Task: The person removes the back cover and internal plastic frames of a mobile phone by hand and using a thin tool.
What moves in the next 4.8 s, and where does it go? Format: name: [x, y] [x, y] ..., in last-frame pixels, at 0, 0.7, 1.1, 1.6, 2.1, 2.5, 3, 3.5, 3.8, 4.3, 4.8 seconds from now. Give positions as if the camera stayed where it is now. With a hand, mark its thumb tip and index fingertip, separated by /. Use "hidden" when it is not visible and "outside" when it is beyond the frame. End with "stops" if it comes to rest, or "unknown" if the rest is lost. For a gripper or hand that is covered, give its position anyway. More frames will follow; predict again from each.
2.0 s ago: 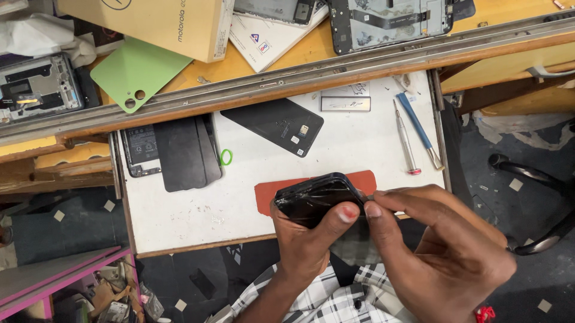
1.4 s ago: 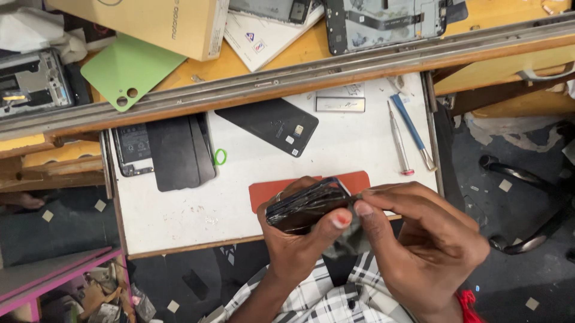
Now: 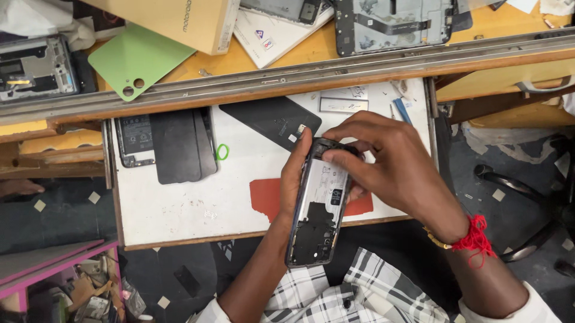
smartphone body: [319, 203] [332, 195] [336, 194] [323, 188] [316, 183] [315, 182] [312, 182] [307, 180] [304, 176] [295, 175] [297, 177]
thin black phone rim frame: [319, 203] [331, 195] [337, 193] [324, 187] [316, 182] [317, 182] [315, 181] [312, 178] [307, 173] [298, 175] [299, 175]
black plastic motherboard cover: [313, 239] [326, 232] [331, 231] [322, 227] [323, 223] [324, 223] [321, 221] [318, 220] [317, 214] [317, 203] [318, 204]
small black speaker cover strip: [331, 149] [339, 142] [341, 142] [320, 138] [304, 131] [303, 132] [301, 135] [293, 132] [287, 128] [268, 132] [271, 131]
left hand: [302, 123]/[361, 151] [310, 128]/[355, 153] [313, 126]/[357, 146] [278, 122]/[347, 124] [255, 132]/[328, 115] [256, 128]/[329, 113] [255, 132]/[323, 118] [245, 131]/[316, 115] [242, 126]/[307, 109] [225, 137]/[282, 120] [227, 130]/[285, 121]
right hand: [326, 155]/[323, 134] [336, 147]/[336, 132] [342, 141]/[342, 127] [379, 173]/[388, 167] [352, 208]/[354, 201] [352, 210]/[353, 206] [341, 215]/[343, 210] [349, 219]/[352, 216] [351, 214]/[358, 202] [313, 244]/[320, 224] [317, 251]/[322, 229]

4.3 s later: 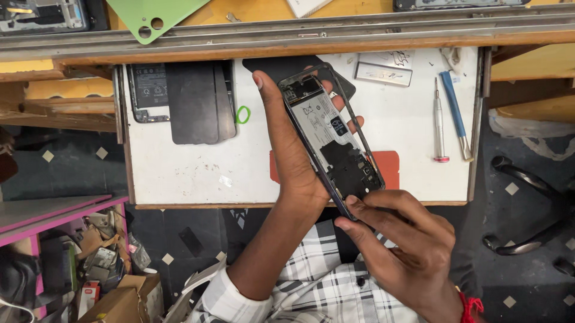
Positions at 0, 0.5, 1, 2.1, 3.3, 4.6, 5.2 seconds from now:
smartphone body: [329, 141] [331, 143] [339, 148] [418, 145] [397, 186] [390, 195] [389, 196]
thin black phone rim frame: [332, 141] [334, 141] [341, 146] [423, 140] [397, 184] [391, 193] [389, 194]
thin metal pry blade: hidden hidden hidden hidden [425, 156] [463, 159] [449, 157]
small black speaker cover strip: [302, 87] [305, 86] [315, 87] hidden hidden hidden hidden
left hand: [253, 86]/[316, 75] [256, 78]/[321, 75] [266, 68]/[329, 78] [412, 176]/[396, 159] [420, 188]/[409, 175] [408, 198]/[390, 189] [409, 191]/[397, 178]
right hand: [340, 220]/[351, 199] [342, 227]/[352, 204] [343, 242]/[354, 208] [441, 152]/[442, 140] [458, 165]/[450, 152] [493, 164]/[493, 154] [480, 176]/[477, 158]

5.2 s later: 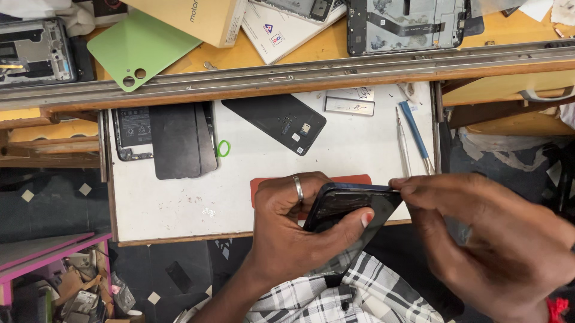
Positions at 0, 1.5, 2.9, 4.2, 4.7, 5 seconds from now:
smartphone body: [350, 223] [343, 227] [337, 220] [309, 184] [284, 224] [232, 249]
thin black phone rim frame: [350, 221] [364, 215] [355, 206] [326, 176] [341, 157] [298, 155]
thin metal pry blade: [395, 187] [404, 178] [376, 197] hidden hidden hidden
black plastic motherboard cover: hidden hidden hidden hidden [273, 185] [214, 212]
small black speaker cover strip: hidden hidden hidden hidden [302, 276] [254, 297]
left hand: [366, 217]/[356, 206] [354, 202]/[348, 200] [361, 215]/[354, 201] [256, 138]/[316, 121] [219, 166]/[307, 129] [160, 206]/[244, 157]
right hand: [421, 202]/[416, 187] [413, 184]/[415, 172] [386, 208]/[395, 198] [328, 244]/[339, 233] [430, 170]/[414, 183] [382, 153]/[373, 169]

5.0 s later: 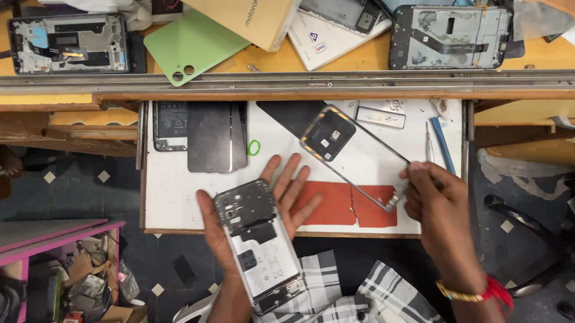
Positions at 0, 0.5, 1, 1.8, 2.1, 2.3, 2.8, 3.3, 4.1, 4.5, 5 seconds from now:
smartphone body: [261, 246] [267, 239] [331, 185] [344, 195] [345, 195] [344, 196] [351, 199] stops
thin black phone rim frame: [358, 158] [307, 121] [315, 122] stops
thin metal pry blade: hidden hidden [409, 149] [408, 155] [407, 158] [407, 158] [425, 154] [396, 162] [395, 165] [394, 164] [397, 159]
black plastic motherboard cover: [245, 207] [255, 200] [325, 148] [344, 165] [345, 163] [344, 163] [352, 166] [355, 174] stops
small black speaker cover strip: [279, 296] [288, 288] [340, 236] [344, 244] [344, 243] [343, 245] [346, 248] stops
left hand: [196, 196]/[278, 157] [205, 187]/[288, 152] [288, 119]/[369, 114] [313, 133]/[391, 135] [312, 131]/[386, 132] [312, 130]/[384, 134] [320, 132]/[382, 138] [324, 141]/[383, 151] [321, 142]/[381, 149] [320, 139]/[384, 151] [325, 138]/[382, 147]
right hand: [413, 166]/[402, 181] [357, 128]/[351, 132] [420, 155]/[422, 146] [409, 158]/[414, 144] [405, 158]/[412, 145] [416, 159]/[413, 140] [420, 160]/[426, 148] [399, 171]/[405, 160] [398, 174]/[401, 163] [398, 174]/[398, 165] [410, 161]/[405, 155]

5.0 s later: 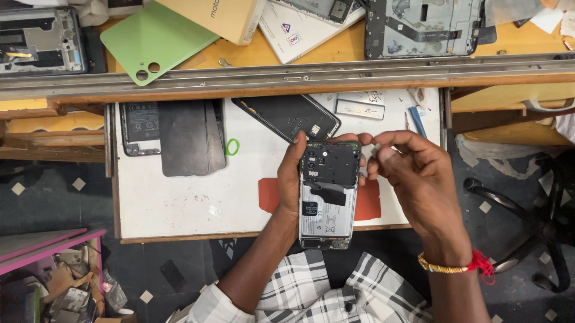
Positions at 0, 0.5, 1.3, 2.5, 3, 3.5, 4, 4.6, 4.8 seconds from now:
smartphone body: [328, 195] [328, 192] [277, 220] [252, 225] [284, 213] [297, 214] [325, 197] [317, 194] [315, 193]
thin metal pry blade: [368, 151] hidden hidden [364, 130] [376, 132] [376, 137] stops
black plastic motherboard cover: [331, 166] [330, 168] [366, 129] [267, 116] stops
small black speaker cover strip: [325, 243] [324, 239] [284, 271] [264, 274] [289, 261] [305, 265] [335, 255] [330, 251] [322, 253]
left hand: [297, 133]/[354, 139] [297, 131]/[352, 136] [230, 161]/[290, 157] [201, 174]/[255, 161] [241, 156]/[297, 153] [251, 159]/[306, 154] [272, 149]/[332, 127] [289, 171]/[327, 147] [297, 171]/[324, 148]
right hand: [382, 152]/[377, 146] [352, 178]/[354, 181] [397, 134]/[393, 135] [347, 137]/[351, 116] [385, 130]/[389, 123] [365, 187]/[352, 190] [352, 223]/[340, 211] [369, 226]/[371, 205] [332, 277]/[334, 243]

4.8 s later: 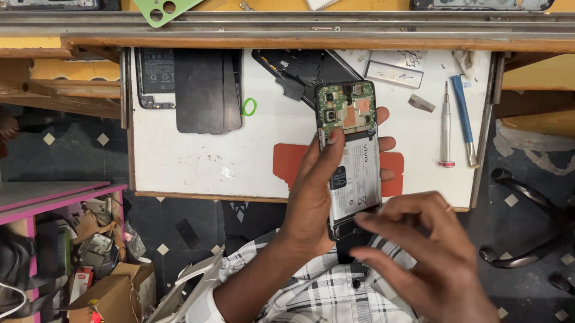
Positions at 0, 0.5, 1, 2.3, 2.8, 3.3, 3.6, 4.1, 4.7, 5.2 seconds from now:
smartphone body: [349, 160] [355, 165] [350, 167] [320, 128] [325, 132] [321, 142] [321, 145] [323, 149] [279, 152] [265, 171]
small black speaker cover strip: [350, 227] [341, 236] [349, 232] hidden hidden hidden [347, 210] [348, 206] [387, 148] [351, 68]
left hand: [332, 131]/[364, 110] [343, 137]/[371, 111] [337, 132]/[366, 113] [345, 124]/[302, 76] [350, 118]/[313, 70] [331, 120]/[304, 84] [326, 115]/[312, 90] [320, 117]/[319, 97] [246, 122]/[290, 94] [224, 148]/[273, 117]
right hand: [356, 255]/[364, 218] [342, 254]/[350, 235] [341, 254]/[354, 219] [353, 217]/[349, 177] [353, 218]/[358, 169] [355, 212]/[368, 200] [363, 210]/[372, 209] [383, 197]/[370, 189] [410, 153]/[417, 140] [368, 71]/[379, 59]

